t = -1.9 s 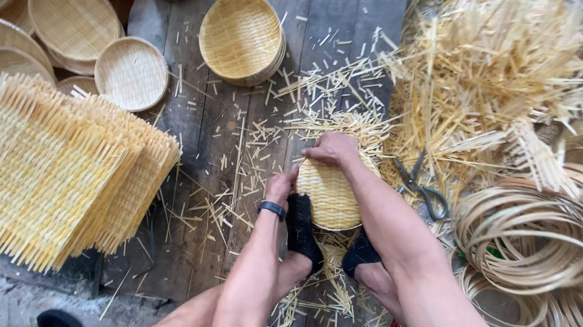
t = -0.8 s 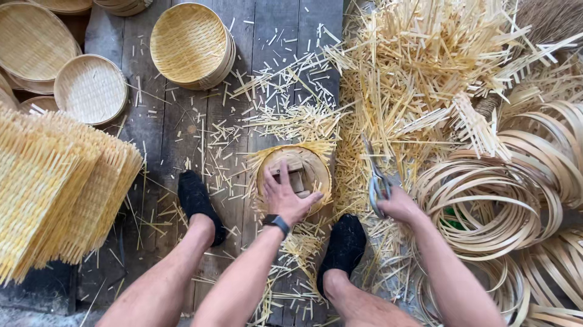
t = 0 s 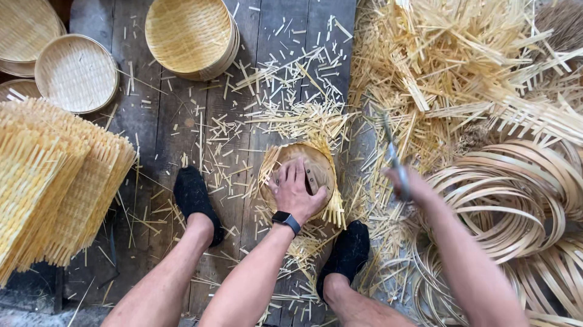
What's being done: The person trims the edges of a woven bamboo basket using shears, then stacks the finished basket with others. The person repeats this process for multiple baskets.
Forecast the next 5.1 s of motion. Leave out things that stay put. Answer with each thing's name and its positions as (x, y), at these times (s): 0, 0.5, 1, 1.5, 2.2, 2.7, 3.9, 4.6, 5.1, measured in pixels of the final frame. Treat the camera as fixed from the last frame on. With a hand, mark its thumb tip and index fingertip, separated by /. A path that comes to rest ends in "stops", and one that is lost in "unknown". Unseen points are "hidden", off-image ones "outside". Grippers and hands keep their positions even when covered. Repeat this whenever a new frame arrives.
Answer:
metal shears: (394, 159) (358, 182) (351, 172) (341, 166) (352, 169) (345, 168) (355, 174) stops
round wooden mold: (303, 177) (302, 184) (301, 184) (309, 190) (300, 188) (299, 188) (295, 191) stops
round woven bamboo basket: (301, 180) (301, 185) (300, 185) (305, 190) (298, 189) (298, 189) (295, 192) stops
left hand: (324, 190)/(299, 158) (324, 198)/(304, 162) (320, 209)/(316, 168) (310, 217)/(324, 180) (314, 208)/(302, 161) (328, 188)/(293, 165) (321, 205)/(294, 168) (315, 222)/(313, 175) (301, 226)/(321, 189)
right hand: (382, 170)/(391, 186) (369, 190)/(377, 187) (359, 180)/(375, 175) (358, 174)/(369, 170) (366, 174)/(374, 170) (351, 179)/(368, 163) (359, 175)/(371, 170) (361, 173)/(371, 171) (367, 176)/(371, 175)

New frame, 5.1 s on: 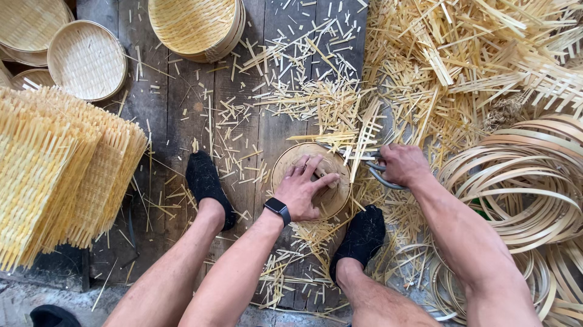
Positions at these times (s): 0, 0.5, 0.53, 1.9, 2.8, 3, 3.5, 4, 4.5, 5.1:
metal shears: (374, 162) (360, 159) (363, 158) (422, 133) stops
round wooden mold: (311, 182) (317, 185) (316, 184) (319, 192) (315, 175) (315, 175) (336, 177) (387, 181) (398, 183) (403, 187)
round woven bamboo basket: (311, 183) (317, 186) (316, 185) (319, 192) (316, 176) (313, 177) (333, 164) (295, 167) (307, 128) (194, 5)
left hand: (316, 214)/(337, 176) (304, 213)/(339, 195) (307, 213)/(340, 193) (290, 177)/(285, 173) (300, 202)/(304, 201) (293, 199)/(293, 193) (324, 169)/(320, 156) (264, 136)/(263, 139) (284, 172)/(297, 159) (207, 53)/(212, 44)
right hand: (386, 162)/(391, 161) (371, 169)/(385, 164) (373, 167)/(388, 164) (374, 175)/(383, 170) (346, 194)/(346, 197) (348, 189)/(358, 182) (331, 189)/(351, 171) (409, 201)/(392, 177) (418, 200)/(410, 179) (426, 202)/(425, 183)

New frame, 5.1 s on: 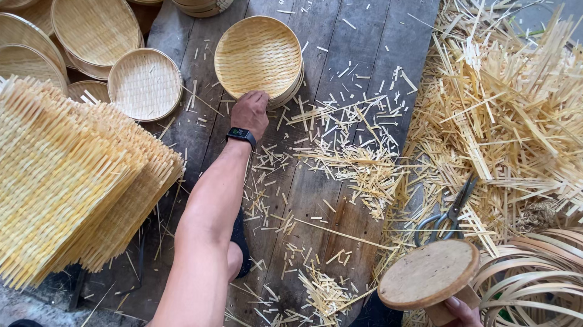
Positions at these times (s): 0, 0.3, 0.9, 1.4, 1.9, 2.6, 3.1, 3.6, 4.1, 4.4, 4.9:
round wooden mold: (429, 274) (411, 269) (343, 225) (336, 229) hidden hidden hidden hidden hidden hidden hidden
woven bamboo mat: (50, 182) (50, 182) (50, 182) outside (345, 242) (335, 218) (351, 246) stops
bamboo hoop: hidden hidden hidden hidden hidden hidden hidden outside (420, 323) (404, 309) (395, 293)
left hand: (260, 103)/(267, 96) (293, 140)/(288, 116) (195, 186)/(186, 159) outside outside/(348, 302) (297, 226)/(278, 204) (300, 218)/(279, 195) (403, 286)/(418, 298) (342, 248)/(352, 266) (339, 242)/(324, 268) (325, 240)/(321, 267)
right hand: (455, 299)/(452, 274) (445, 290)/(430, 261) (378, 262)/(371, 256) (406, 270)/(402, 265) (378, 268)/(381, 257) (505, 294)/(532, 304) outside outside (543, 322)/(492, 324) (494, 273)/(504, 311) (502, 278)/(497, 315)

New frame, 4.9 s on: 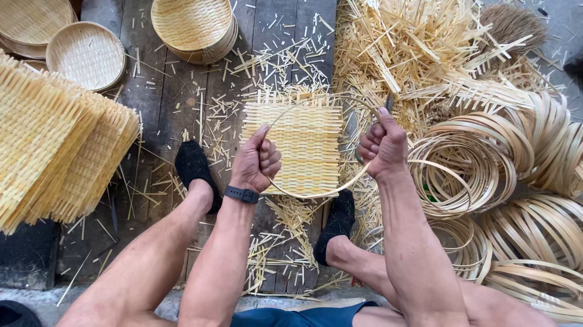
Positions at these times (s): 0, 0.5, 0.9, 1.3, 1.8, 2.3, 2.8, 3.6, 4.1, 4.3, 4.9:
bamboo hoop: (319, 146) (314, 148) (319, 208) (327, 206) (294, 106) (302, 153) (298, 139) (285, 150) (286, 153) (286, 157) (289, 150)
left hand: (259, 124)/(260, 146) (283, 136)/(299, 130) (278, 109)/(287, 160) (265, 114)/(285, 155) (221, 107)/(237, 120) (251, 116)/(244, 138) (237, 119)/(242, 140) (248, 150)/(245, 143) (249, 159)/(243, 153) (250, 163)/(244, 158) (263, 118)/(261, 114)
right hand: (382, 107)/(385, 134) (332, 124)/(352, 102) (290, 164)/(286, 153) (289, 155)/(282, 146) (365, 104)/(345, 123) (354, 106)/(366, 130) (360, 109)/(355, 134) (322, 150)/(327, 143) (323, 148)/(327, 140) (323, 151)/(326, 143) (280, 186)/(280, 139)

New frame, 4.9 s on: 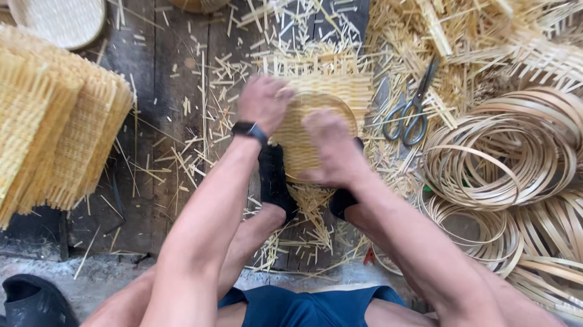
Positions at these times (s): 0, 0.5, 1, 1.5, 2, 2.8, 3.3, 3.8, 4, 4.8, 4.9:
metal shears: (414, 105) (414, 105) (414, 105) (414, 105) (414, 105) (414, 105) (414, 105) (410, 116) (414, 133) (363, 124) (362, 122)
round wooden mold: hidden hidden hidden hidden hidden hidden (315, 128) (304, 127) (316, 114) (318, 128) (320, 128)
woven bamboo mat: (319, 123) (322, 115) (317, 112) (318, 124) (322, 125) (318, 141) (323, 134) (306, 128) (317, 112) (320, 125) (322, 125)
bamboo hoop: (317, 136) (320, 127) (316, 118) (316, 128) (320, 129) (317, 140) (318, 133) (303, 129) (314, 114) (317, 128) (320, 128)
left hand: (287, 91)/(284, 85) (311, 84)/(310, 79) (312, 74)/(309, 81) (314, 76)/(301, 95) (289, 74)/(281, 65) (303, 109)/(281, 79) (289, 158)/(302, 146) (325, 138)/(281, 99) (329, 142)/(301, 89) (340, 141)/(314, 104) (342, 145)/(316, 105)
right hand: (304, 176)/(308, 122) (291, 176)/(293, 136) (329, 82)/(330, 74) (339, 86)/(340, 107) (296, 80)/(299, 86) (351, 89)/(357, 74) (386, 140)/(400, 137) (393, 128)/(390, 131) (385, 149)/(386, 155) (368, 144)/(390, 129) (374, 145)/(391, 126)

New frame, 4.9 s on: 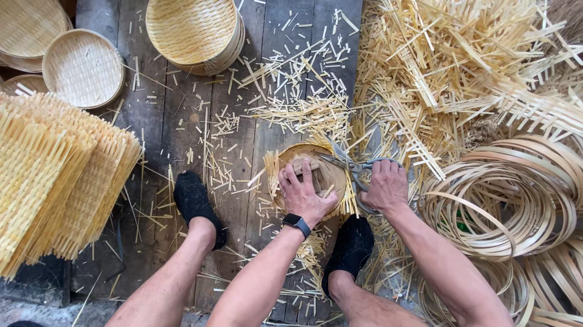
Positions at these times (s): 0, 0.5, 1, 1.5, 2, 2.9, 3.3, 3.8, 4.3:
metal shears: (353, 167) (358, 168) (362, 167) (368, 170) (349, 163) (353, 164) (356, 166) (359, 168) (369, 169)
round wooden mold: (310, 177) (308, 180) (309, 180) (311, 182) (312, 188) (312, 185) (311, 188) stops
woven bamboo mat: (308, 178) (307, 181) (307, 181) (309, 182) (310, 188) (312, 185) (310, 188) stops
bamboo hoop: (308, 178) (307, 181) (307, 181) (309, 182) (310, 188) (312, 185) (310, 188) stops
left hand: (331, 192)/(304, 157) (320, 207)/(319, 162) (329, 188)/(298, 153) (328, 200)/(317, 167) (318, 217)/(327, 183) (319, 210)/(320, 163) (307, 223)/(331, 178) (324, 209)/(324, 173) (315, 218)/(328, 186)
right hand: (366, 188)/(381, 170) (377, 168)/(381, 169) (377, 172)/(383, 167) (377, 172)/(388, 169) (370, 162)/(375, 159) (375, 171)/(380, 168) (370, 163)/(375, 162) (375, 176)/(383, 173) (371, 173)/(381, 172)

